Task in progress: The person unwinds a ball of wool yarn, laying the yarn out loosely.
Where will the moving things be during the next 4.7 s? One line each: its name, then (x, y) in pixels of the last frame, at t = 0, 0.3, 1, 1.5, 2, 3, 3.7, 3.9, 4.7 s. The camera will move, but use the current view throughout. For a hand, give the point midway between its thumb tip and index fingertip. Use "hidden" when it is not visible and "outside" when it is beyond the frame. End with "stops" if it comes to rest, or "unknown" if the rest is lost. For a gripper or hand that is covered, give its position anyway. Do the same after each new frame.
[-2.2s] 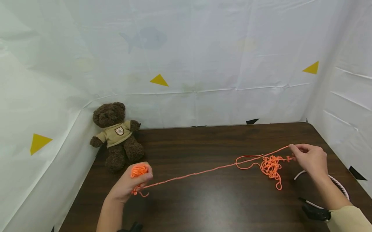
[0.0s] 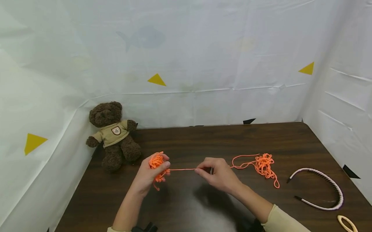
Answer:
ball of orange wool yarn: (157, 163) (152, 163) (142, 165) (132, 164) (131, 163) (143, 162) (144, 161) (141, 162) (133, 163)
left hand: (172, 159) (167, 160) (157, 163) (148, 161) (147, 159) (159, 160) (160, 159) (157, 159) (150, 158)
right hand: (196, 170) (219, 156) (272, 142) (286, 148) (278, 154) (232, 157) (195, 174) (208, 167) (267, 144)

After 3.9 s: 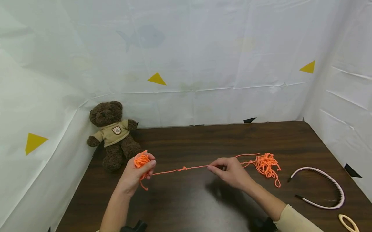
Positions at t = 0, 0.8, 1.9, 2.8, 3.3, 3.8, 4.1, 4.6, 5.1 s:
ball of orange wool yarn: (142, 161) (134, 162) (104, 164) (135, 161) (135, 161) (129, 162) (128, 162) (124, 162) (137, 162)
left hand: (158, 159) (150, 158) (125, 158) (151, 156) (151, 156) (145, 156) (143, 156) (141, 156) (153, 157)
right hand: (209, 166) (268, 143) (293, 147) (245, 151) (206, 169) (238, 154) (267, 143) (283, 150) (270, 152)

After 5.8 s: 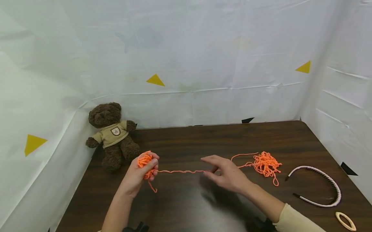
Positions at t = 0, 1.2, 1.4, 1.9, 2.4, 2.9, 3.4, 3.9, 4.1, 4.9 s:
ball of orange wool yarn: (145, 161) (148, 165) (145, 165) (140, 168) (136, 167) (143, 165) (149, 165) (155, 165) (157, 165) (140, 164)
left hand: (161, 157) (164, 166) (162, 166) (157, 168) (152, 166) (158, 163) (163, 164) (170, 165) (171, 164) (156, 161)
right hand: (204, 164) (226, 146) (244, 140) (281, 134) (282, 148) (266, 154) (247, 149) (190, 167) (179, 173) (227, 153)

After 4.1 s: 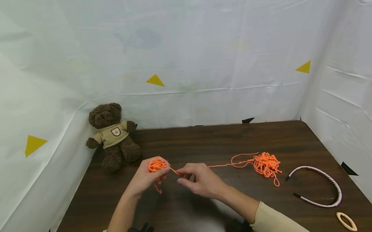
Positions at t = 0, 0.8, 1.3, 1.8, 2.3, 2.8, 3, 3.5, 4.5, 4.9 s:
ball of orange wool yarn: (158, 166) (140, 164) (133, 166) (126, 165) (138, 165) (146, 165) (148, 164) (151, 165) (138, 166) (133, 165)
left hand: (172, 165) (156, 161) (150, 163) (143, 161) (155, 163) (161, 163) (163, 163) (166, 163) (155, 164) (150, 163)
right hand: (179, 173) (227, 153) (270, 144) (277, 154) (270, 155) (242, 151) (218, 160) (193, 173) (270, 135) (289, 144)

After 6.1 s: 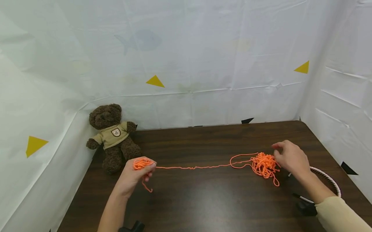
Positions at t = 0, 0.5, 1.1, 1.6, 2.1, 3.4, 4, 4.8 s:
ball of orange wool yarn: (142, 164) (148, 164) (149, 164) (145, 165) (138, 165) (139, 164) (148, 164) (154, 164)
left hand: (158, 162) (163, 162) (164, 163) (161, 163) (155, 163) (155, 162) (162, 163) (169, 164)
right hand: (269, 149) (209, 162) (187, 172) (219, 153) (265, 138) (273, 155) (240, 148) (194, 174)

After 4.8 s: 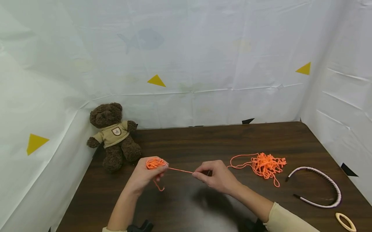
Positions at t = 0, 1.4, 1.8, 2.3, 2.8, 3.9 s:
ball of orange wool yarn: (155, 164) (131, 166) (138, 165) (147, 165) (156, 164) (156, 165)
left hand: (170, 164) (148, 163) (153, 162) (160, 163) (170, 164) (170, 164)
right hand: (195, 174) (283, 154) (274, 158) (272, 151) (222, 158) (222, 156)

